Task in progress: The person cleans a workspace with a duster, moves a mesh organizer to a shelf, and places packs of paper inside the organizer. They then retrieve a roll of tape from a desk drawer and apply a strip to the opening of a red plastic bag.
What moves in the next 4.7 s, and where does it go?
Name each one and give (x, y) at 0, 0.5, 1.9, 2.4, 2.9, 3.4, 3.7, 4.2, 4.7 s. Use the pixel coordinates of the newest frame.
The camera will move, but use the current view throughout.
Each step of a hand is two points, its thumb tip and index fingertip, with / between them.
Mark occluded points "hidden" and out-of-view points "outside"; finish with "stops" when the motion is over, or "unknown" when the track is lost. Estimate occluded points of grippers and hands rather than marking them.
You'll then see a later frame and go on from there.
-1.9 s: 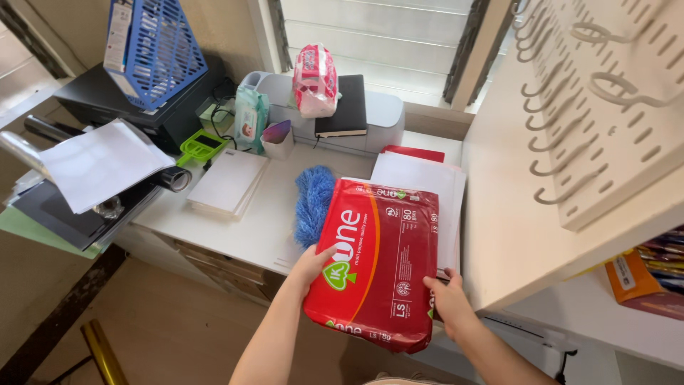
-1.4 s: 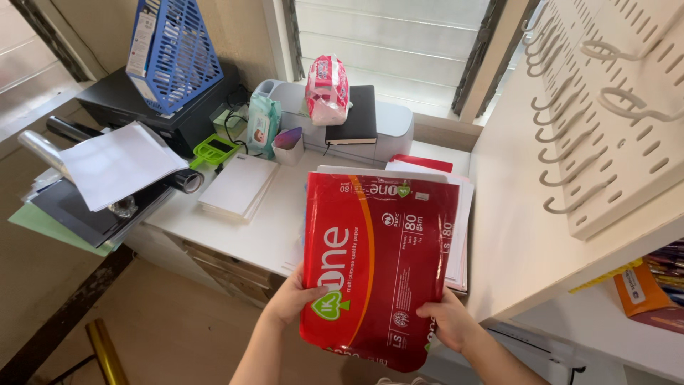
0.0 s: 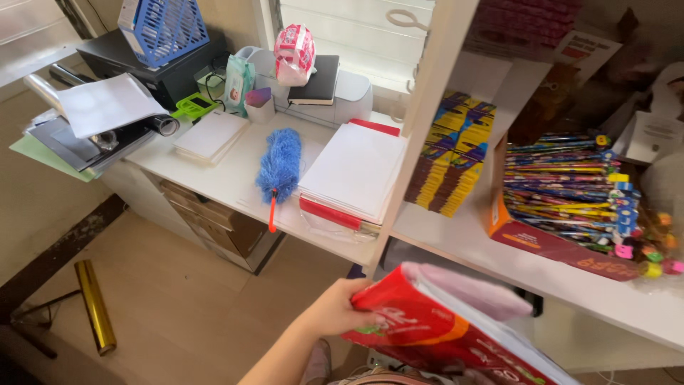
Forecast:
red pack of paper: (449, 332) outside (285, 313) (261, 232) (332, 196) (335, 190) (334, 183) (332, 192) (332, 193)
left hand: (378, 325)/(381, 308) outside (183, 243)/(227, 259) (246, 197)/(249, 189) (314, 187)/(318, 172) (328, 200)/(333, 191) (314, 165)/(323, 164) (312, 226)/(314, 227) (337, 175)/(351, 162)
right hand: (499, 348)/(483, 335) outside (366, 369)/(350, 326) (292, 242)/(280, 235) (369, 233)/(364, 218) (351, 220)/(360, 216) (341, 209)/(355, 192) (354, 190)/(358, 183) (354, 183)/(366, 175)

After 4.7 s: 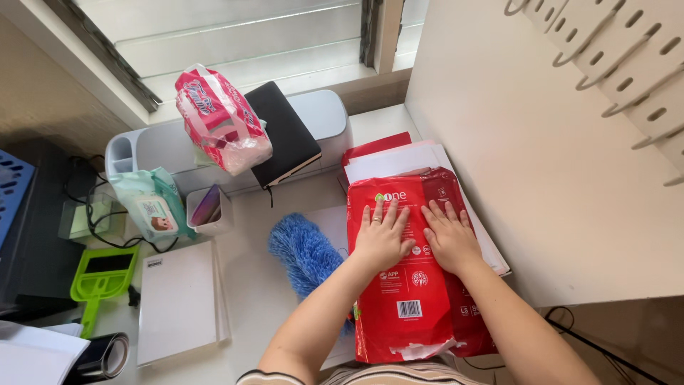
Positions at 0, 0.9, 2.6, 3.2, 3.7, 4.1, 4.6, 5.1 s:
red pack of paper: (417, 265) (434, 293) hidden hidden hidden hidden hidden hidden
pile of folders, film rolls and sheets: (43, 358) (43, 358) (43, 358) (43, 358) outside outside outside outside
left hand: (417, 245)/(408, 213) (439, 355)/(453, 334) outside outside outside outside outside outside
right hand: (427, 234)/(425, 212) (490, 332)/(494, 300) (330, 362)/(330, 360) outside outside outside outside outside

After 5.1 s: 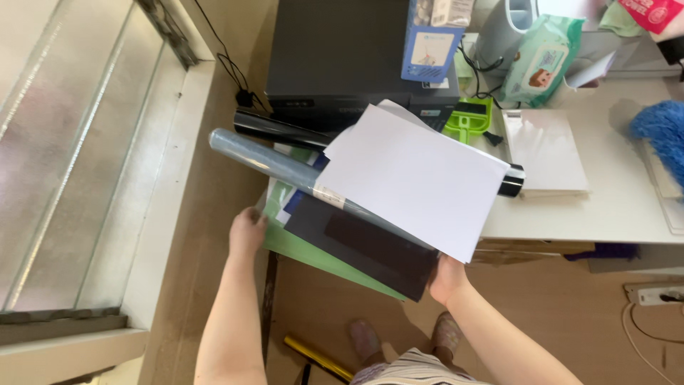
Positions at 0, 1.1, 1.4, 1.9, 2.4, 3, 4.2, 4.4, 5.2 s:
pile of folders, film rolls and sheets: (374, 203) (380, 217) (375, 221) (402, 222) (493, 225) (588, 192) (564, 193) stops
white paper pack in clear wrap: (545, 152) (545, 152) (542, 151) (561, 151) outside (618, 157) (599, 153) stops
white drawer with black handle: (378, 278) (378, 278) (378, 278) (378, 278) (378, 278) (378, 278) (363, 255) (365, 254) (362, 259)
left hand: (266, 223)/(253, 217) (289, 242)/(285, 240) (298, 224)/(282, 231) (334, 224)/(306, 219) (426, 233)/(394, 233) (536, 217)/(500, 220) (364, 290)/(362, 287) (363, 289)/(361, 285) (363, 285)/(361, 278)
right hand: (455, 236)/(421, 243) (506, 243)/(498, 251) (550, 182)/(591, 179) (595, 178)/(594, 175) outside (665, 190)/(682, 202) (431, 322)/(430, 295) (436, 298)/(439, 268) (407, 280)/(406, 262)

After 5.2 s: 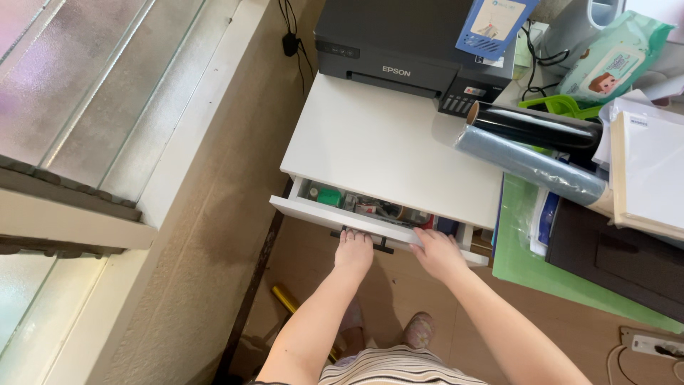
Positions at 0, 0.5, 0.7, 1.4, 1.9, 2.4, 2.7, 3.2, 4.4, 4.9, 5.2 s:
white drawer with black handle: (372, 227) (373, 227) (372, 230) (364, 235) (363, 239) (356, 246) (376, 233) (372, 209) hidden hidden (423, 212)
roll of yellow tape: hidden hidden hidden (411, 220) (430, 254) (477, 271) (406, 279) (470, 259) outside outside outside
left hand: (369, 245)/(369, 239) (372, 248)/(372, 241) (370, 251)/(369, 245) (364, 263)/(364, 264) (366, 292)/(374, 276) (379, 305)/(390, 298) (400, 299)/(418, 297) (393, 244)/(396, 243) outside outside outside
right hand: (414, 251)/(416, 235) (387, 230)/(393, 229) (403, 237)/(406, 241) (418, 242)/(422, 235) (456, 270)/(444, 271) (457, 310)/(456, 297) (411, 305)/(411, 297) (473, 294)/(470, 289) outside outside outside

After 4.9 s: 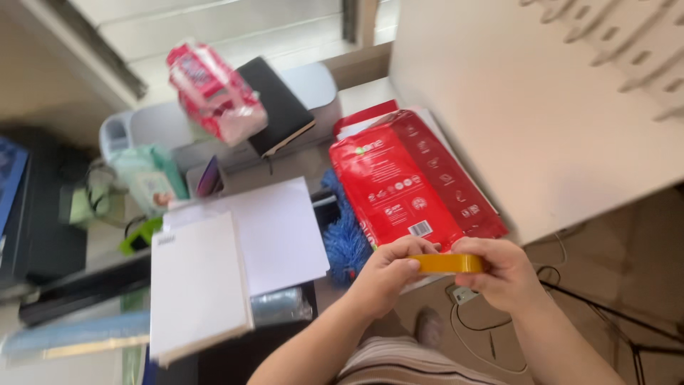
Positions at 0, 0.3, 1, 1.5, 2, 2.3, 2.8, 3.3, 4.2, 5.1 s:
roll of yellow tape: (449, 263) (450, 253) (487, 260) (448, 244) (399, 214) (429, 226) (467, 236) (452, 240) (298, 317) (331, 294)
left hand: (421, 272)/(416, 278) (444, 265)/(446, 266) (484, 276)/(487, 273) (442, 261)/(444, 258) (402, 222)/(393, 217) (422, 242)/(418, 233) (441, 256)/(458, 258) (432, 262)/(440, 272) (299, 340)/(305, 322) (318, 332)/(337, 301)
right hand: (459, 288)/(454, 263) (449, 275)/(447, 259) (490, 280)/(484, 266) (450, 268)/(440, 251) (413, 271)/(405, 220) (453, 246)/(438, 225) (501, 250)/(454, 230) (473, 253)/(445, 240) (316, 340)/(303, 316) (356, 327)/(339, 300)

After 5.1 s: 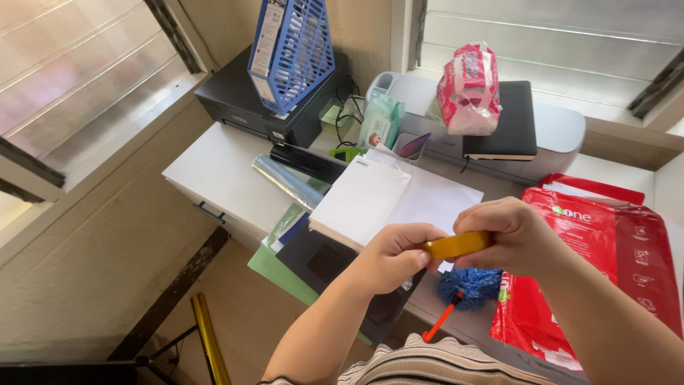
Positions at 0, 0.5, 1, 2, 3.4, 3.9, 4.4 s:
roll of yellow tape: (457, 245) (564, 218) (643, 265) (554, 265) (477, 241) (479, 250) (484, 241)
left hand: (427, 263)/(456, 256) (544, 236)/(566, 213) (623, 272)/(655, 247) (512, 271)/(541, 282) (463, 257)/(470, 264) (447, 271)/(479, 274) (460, 254)/(473, 258)
right hand: (460, 275)/(460, 253) (613, 193)/(570, 202) (633, 306)/(625, 294) (539, 294)/(576, 275) (469, 276)/(503, 248) (476, 284)/(506, 254) (478, 274)/(494, 248)

